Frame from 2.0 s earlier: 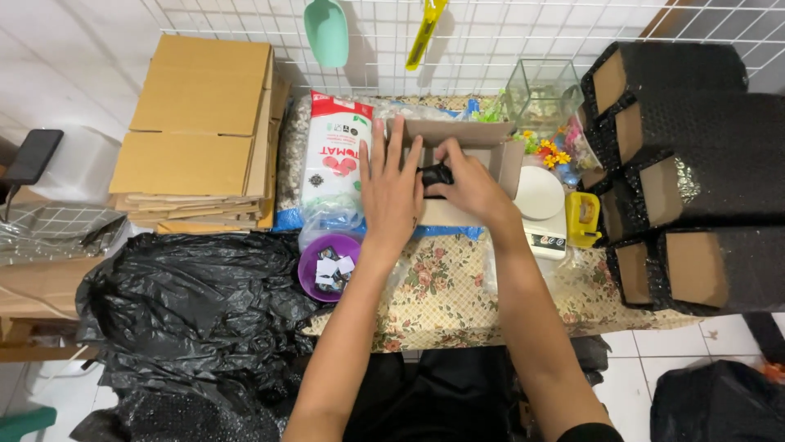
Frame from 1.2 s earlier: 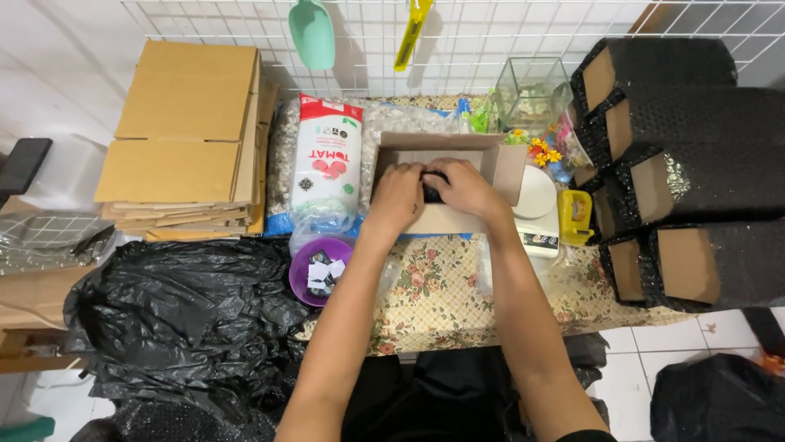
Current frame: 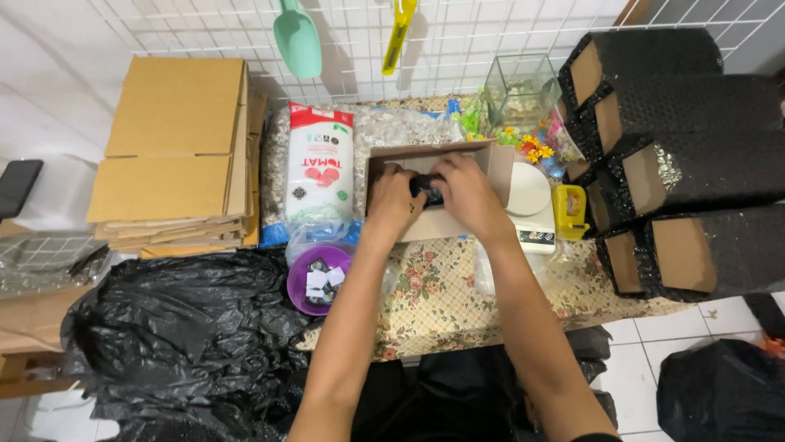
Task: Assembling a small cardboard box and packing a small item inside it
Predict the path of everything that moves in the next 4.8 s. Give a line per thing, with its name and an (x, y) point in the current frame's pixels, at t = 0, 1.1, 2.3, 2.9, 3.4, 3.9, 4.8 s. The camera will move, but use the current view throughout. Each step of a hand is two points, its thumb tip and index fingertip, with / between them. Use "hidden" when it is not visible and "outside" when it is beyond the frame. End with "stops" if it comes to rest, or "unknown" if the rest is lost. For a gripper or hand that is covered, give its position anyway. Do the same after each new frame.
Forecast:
small black logo sticker: hidden hidden (313, 267) (377, 215) (413, 205) (463, 181) (430, 184)
left hand: (423, 193)/(417, 179) (405, 212)/(412, 194) (274, 229)/(294, 222) (371, 217)/(369, 201) (406, 212)/(396, 192) (420, 202)/(427, 186) (422, 184)/(426, 161)
right hand: (432, 176)/(433, 174) (439, 187)/(435, 176) (320, 277)/(320, 275) (387, 214)/(386, 203) (425, 206)/(439, 186) (476, 182)/(473, 178) (438, 182)/(446, 175)

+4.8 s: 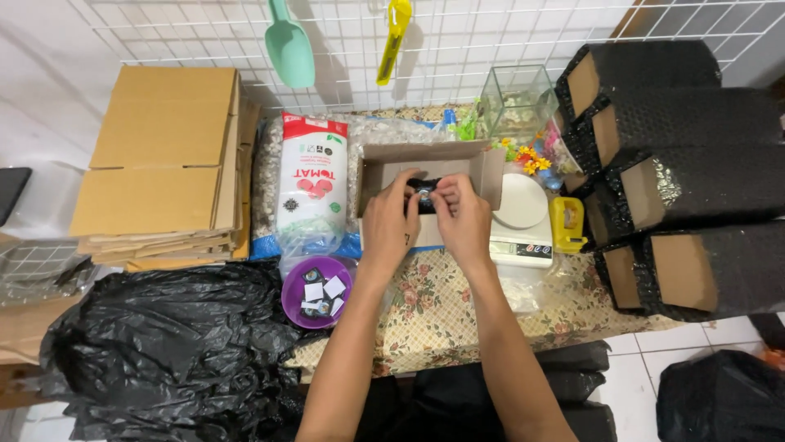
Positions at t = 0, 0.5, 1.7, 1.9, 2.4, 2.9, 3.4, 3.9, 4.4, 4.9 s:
left hand: (416, 196)/(420, 173) (410, 198)/(416, 192) (395, 208)/(384, 171) (402, 192)/(380, 119) (407, 189)/(401, 165) (445, 198)/(428, 163) (446, 196)/(434, 164) (522, 228)/(539, 216) (574, 225)/(583, 209) (576, 228)/(584, 216)
right hand: (432, 194)/(440, 188) (434, 198)/(428, 195) (457, 194)/(464, 189) (460, 186)/(471, 176) (465, 182)/(482, 156) (460, 182)/(461, 150) (460, 177)/(462, 154) (578, 227)/(581, 218) (583, 238)/(584, 240) (582, 240)/(578, 240)

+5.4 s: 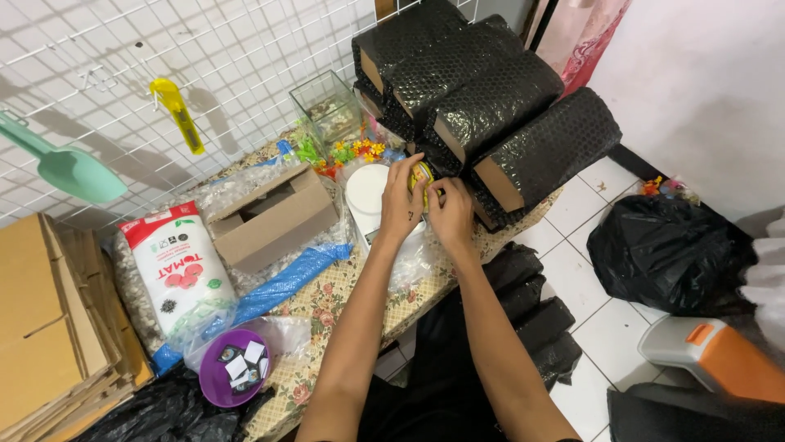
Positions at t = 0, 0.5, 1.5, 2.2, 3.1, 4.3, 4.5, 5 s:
piece of clear tape: hidden hidden hidden hidden hidden (354, 226) (323, 239) (244, 260)
left hand: (423, 177)/(423, 154) (428, 183)/(432, 168) (425, 176)/(431, 166) (422, 182)/(427, 174) (425, 181)/(425, 173) (352, 232)/(347, 213) (319, 238)/(320, 230) (217, 265)/(228, 257)
right hand: (430, 189)/(431, 191) (434, 197)/(431, 199) (433, 194)/(430, 201) (434, 201)/(427, 206) (431, 208)/(431, 211) (361, 229)/(359, 234) (326, 241)/(325, 243) (259, 255)/(258, 245)

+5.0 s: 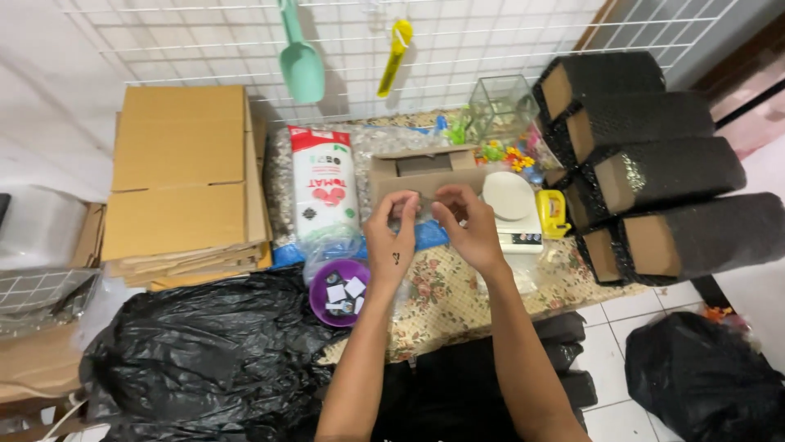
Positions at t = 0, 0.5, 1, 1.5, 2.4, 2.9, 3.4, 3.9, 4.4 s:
piece of clear tape: (426, 203) (411, 188) (459, 156) hidden hidden hidden hidden hidden (436, 154)
left hand: (412, 196)/(418, 194) (408, 198)/(413, 181) (406, 171)/(410, 153) (409, 176)/(398, 142) (424, 174)/(433, 148) (418, 156)/(420, 150) (415, 156)/(419, 150) (419, 154)/(420, 149) (436, 164)/(431, 160)
right hand: (434, 204)/(435, 195) (414, 185)/(416, 181) (461, 154)/(468, 143) (457, 167)/(472, 145) (454, 172)/(469, 143) (437, 161)/(437, 160) (431, 171)/(428, 155) (438, 162)/(440, 147) (439, 154)/(448, 138)

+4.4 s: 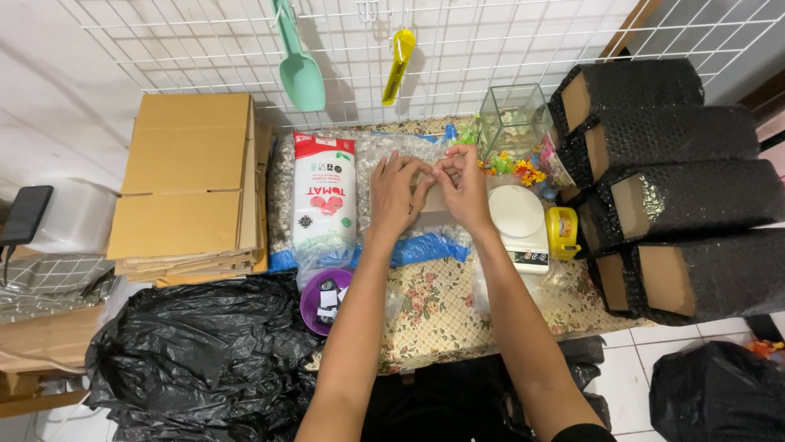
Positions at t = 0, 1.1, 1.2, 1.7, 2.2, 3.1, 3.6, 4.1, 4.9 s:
piece of clear tape: (434, 171) hidden hidden (438, 167) (433, 168) (413, 174) stops
left hand: (433, 181)/(429, 176) (395, 139)/(400, 142) (394, 154)/(397, 135) (438, 172)/(441, 169) (427, 170)/(433, 171) (406, 185)/(407, 165) (420, 180)/(410, 182) (417, 177)/(411, 184) (413, 177)/(411, 182)
right hand: (437, 170)/(446, 155) (439, 174)/(444, 163) (440, 174)/(444, 162) (438, 172)/(436, 171) (438, 169)/(437, 171) (417, 185)/(424, 185) (421, 175)/(419, 178) (421, 175)/(419, 170) (422, 170)/(420, 168)

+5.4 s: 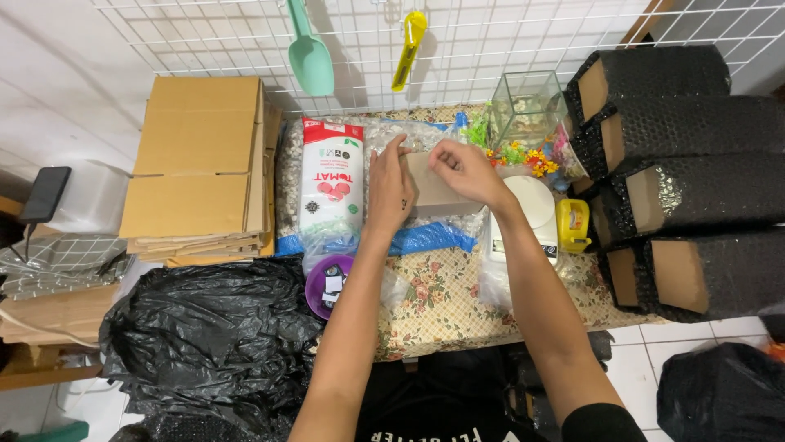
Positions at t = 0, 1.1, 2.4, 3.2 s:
left hand: (401, 168)/(404, 137) (399, 172)/(408, 148) (403, 161)/(410, 153) (401, 159)/(409, 154)
right hand: (431, 164)/(429, 163) (422, 179)/(423, 164) (444, 145)/(432, 142) (454, 115)/(456, 105)

